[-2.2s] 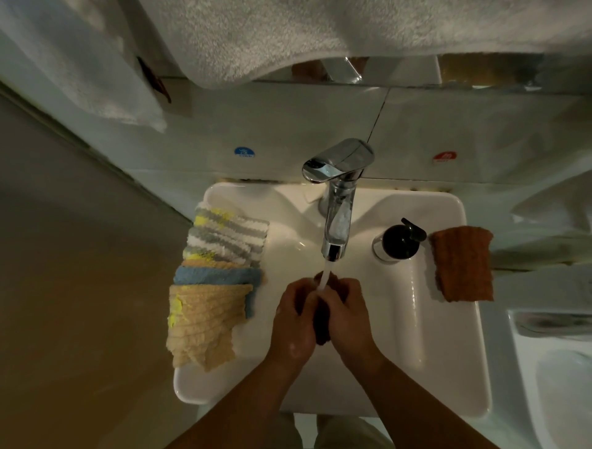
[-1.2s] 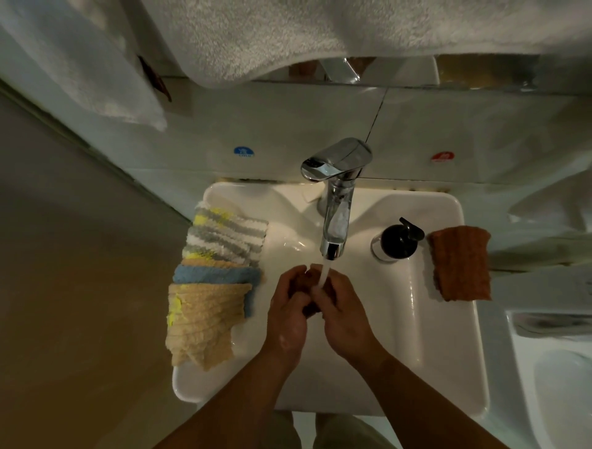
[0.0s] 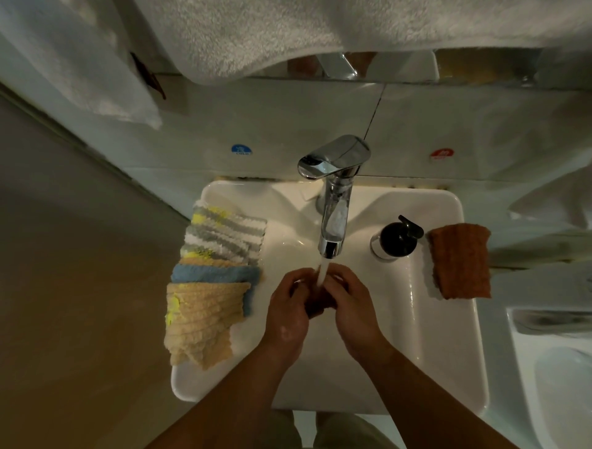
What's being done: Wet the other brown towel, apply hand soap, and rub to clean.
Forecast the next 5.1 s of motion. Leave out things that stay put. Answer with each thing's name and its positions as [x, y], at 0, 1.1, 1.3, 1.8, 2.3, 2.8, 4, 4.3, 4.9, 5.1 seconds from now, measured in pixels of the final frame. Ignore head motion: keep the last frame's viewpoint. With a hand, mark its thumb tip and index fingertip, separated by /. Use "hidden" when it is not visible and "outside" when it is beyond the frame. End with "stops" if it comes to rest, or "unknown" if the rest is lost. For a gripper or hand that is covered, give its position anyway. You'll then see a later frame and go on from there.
brown towel: [317, 296] [317, 297] [311, 300] [322, 299] [302, 237] [305, 303] hidden hidden hidden hidden
left hand: [304, 285]/[316, 275] [308, 267]/[320, 282] [302, 276]/[311, 278] [304, 283]/[316, 273] [273, 211]/[296, 207] [295, 266]/[309, 275] [309, 286]/[313, 289] [315, 298]/[316, 304] [314, 289]/[324, 300] [316, 295]/[319, 302]
right hand: [327, 277]/[319, 268] [325, 269]/[317, 284] [315, 272]/[310, 278] [313, 300]/[315, 278] [287, 223]/[310, 154] [313, 274]/[302, 273] [309, 298]/[309, 284] [314, 300]/[319, 283] [316, 302]/[313, 297] [326, 301]/[322, 303]

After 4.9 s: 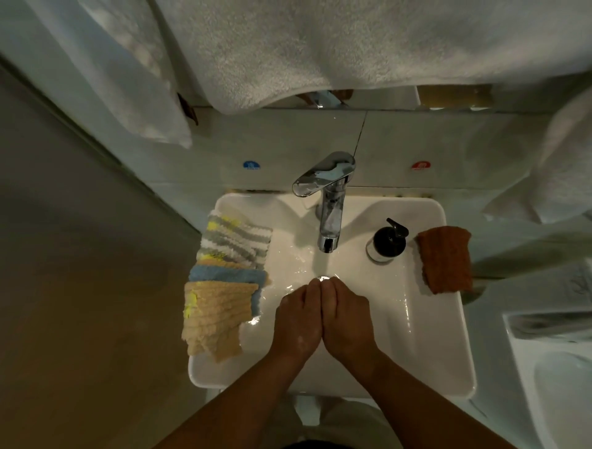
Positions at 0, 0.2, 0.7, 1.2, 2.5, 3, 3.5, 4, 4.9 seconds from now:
brown towel: hidden hidden hidden [318, 316] [319, 310] [324, 309] [323, 309] [319, 304] [316, 300]
left hand: [315, 283]/[324, 294] [317, 288]/[320, 297] [315, 283]/[329, 297] [319, 305]/[318, 295] [281, 310]/[278, 285] [281, 302]/[280, 295] [277, 318]/[275, 294] [252, 284]/[263, 284] [244, 275]/[252, 276]
right hand: [317, 293]/[315, 291] [326, 291]/[322, 294] [321, 278]/[322, 283] [326, 309]/[321, 294] [356, 298]/[355, 280] [366, 285]/[358, 281] [371, 299]/[371, 275] [377, 285]/[366, 282] [381, 273]/[373, 271]

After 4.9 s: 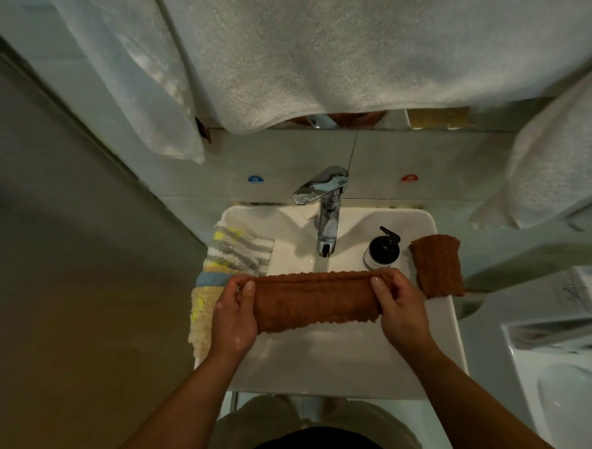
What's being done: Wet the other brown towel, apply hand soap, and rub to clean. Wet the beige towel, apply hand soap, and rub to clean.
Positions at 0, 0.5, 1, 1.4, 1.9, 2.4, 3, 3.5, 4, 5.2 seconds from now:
brown towel: [315, 299] [318, 311] [307, 316] [300, 318] [361, 327] [451, 263] [441, 268] stops
beige towel: [204, 317] [204, 317] [204, 317] [204, 317] [204, 317] [204, 317] [204, 317] [204, 317] [204, 317] [313, 330]
left hand: [248, 279]/[256, 279] [254, 281]/[259, 281] [296, 281]/[298, 285] [281, 289]/[290, 287] [331, 293]/[336, 299] [438, 261]/[416, 225] [428, 276]/[422, 246] [336, 319]/[336, 293] [195, 311]/[202, 293] [275, 326]/[284, 295]
right hand: [375, 276]/[368, 274] [373, 282]/[368, 281] [303, 300]/[292, 286] [327, 277]/[308, 287] [371, 289]/[368, 298] [469, 238]/[463, 236] [467, 282]/[457, 255] [386, 314]/[376, 291] [258, 304]/[250, 288] [347, 317]/[339, 302]

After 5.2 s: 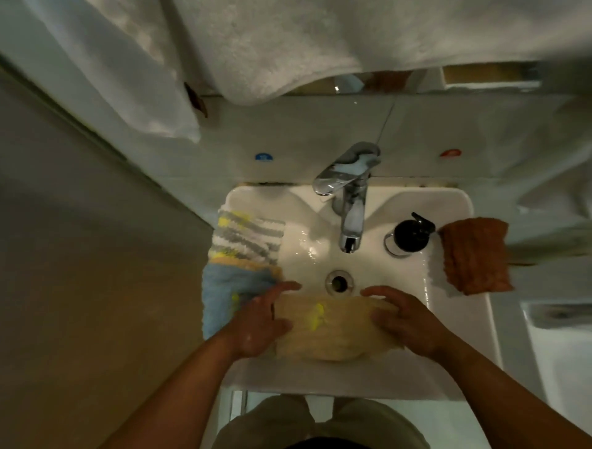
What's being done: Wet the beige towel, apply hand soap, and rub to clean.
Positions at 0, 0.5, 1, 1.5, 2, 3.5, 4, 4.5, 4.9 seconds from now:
beige towel: [333, 327] [340, 306] [343, 307] [344, 306] [344, 306] [338, 323] stops
left hand: [290, 322]/[300, 288] [299, 298]/[301, 264] [298, 305]/[295, 268] [299, 305]/[296, 267] [297, 305]/[296, 268] [302, 333]/[302, 293] unknown
right hand: [370, 313]/[361, 296] [373, 292]/[370, 266] [320, 216]/[338, 168] [324, 181]/[341, 158] [342, 201]/[362, 173] [367, 326]/[367, 308] [360, 217]/[359, 187] [332, 218]/[336, 169] [377, 256]/[391, 232]

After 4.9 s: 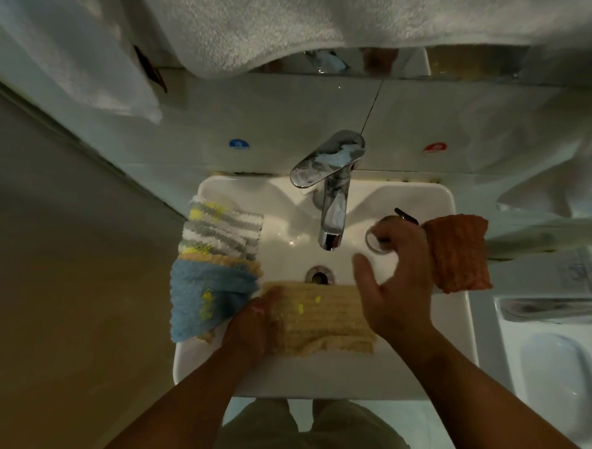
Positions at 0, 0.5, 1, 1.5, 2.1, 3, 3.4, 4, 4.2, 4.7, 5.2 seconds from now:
beige towel: [319, 318] [323, 316] [320, 316] [310, 316] [309, 317] [317, 316] [323, 316] [323, 316] [316, 317] [315, 309] [317, 289]
soap dispenser with black pump: [386, 231] [395, 234] [371, 283] [341, 324] [339, 327] [356, 287] [386, 239] [389, 233] stops
left hand: [279, 318]/[276, 285] [276, 313]/[280, 282] [277, 316]/[274, 278] [278, 315]/[275, 282] [280, 318]/[275, 278] [277, 314]/[274, 277] [277, 316]/[275, 278] [270, 332]/[266, 293] [274, 310]/[271, 297] [289, 297]/[292, 294] [313, 279]/[318, 288]
right hand: [358, 254]/[372, 228] [367, 243]/[409, 221] [353, 299]/[357, 263] [332, 341]/[318, 272] [328, 341]/[311, 281] [336, 306]/[351, 239] [362, 247]/[390, 215] [370, 264]/[392, 257] [340, 322]/[350, 297] [328, 295]/[326, 282] [323, 270]/[308, 286]

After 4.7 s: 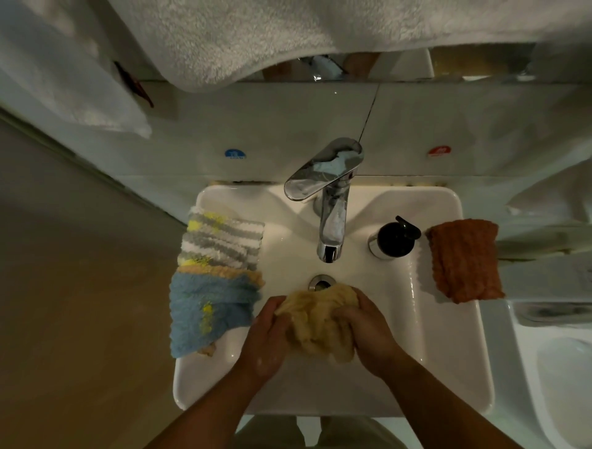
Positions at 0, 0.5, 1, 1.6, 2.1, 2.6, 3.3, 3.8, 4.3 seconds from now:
beige towel: [318, 320] [320, 300] [313, 312] [314, 312] [319, 292] [314, 309] [314, 302] [316, 301] [324, 294]
left hand: [291, 308]/[294, 304] [315, 290]/[320, 299] [290, 281]/[299, 286] [296, 289]/[296, 284] [322, 283]/[323, 295] [308, 286]/[313, 302] [306, 277]/[313, 292] [300, 282]/[311, 300] [324, 295]/[334, 306]
right hand: [331, 306]/[329, 292] [325, 280]/[311, 297] [329, 288]/[318, 278] [321, 282]/[314, 281] [327, 278]/[320, 287] [313, 289]/[308, 304] [315, 286]/[307, 304] [305, 290]/[302, 305] [329, 271]/[329, 293]

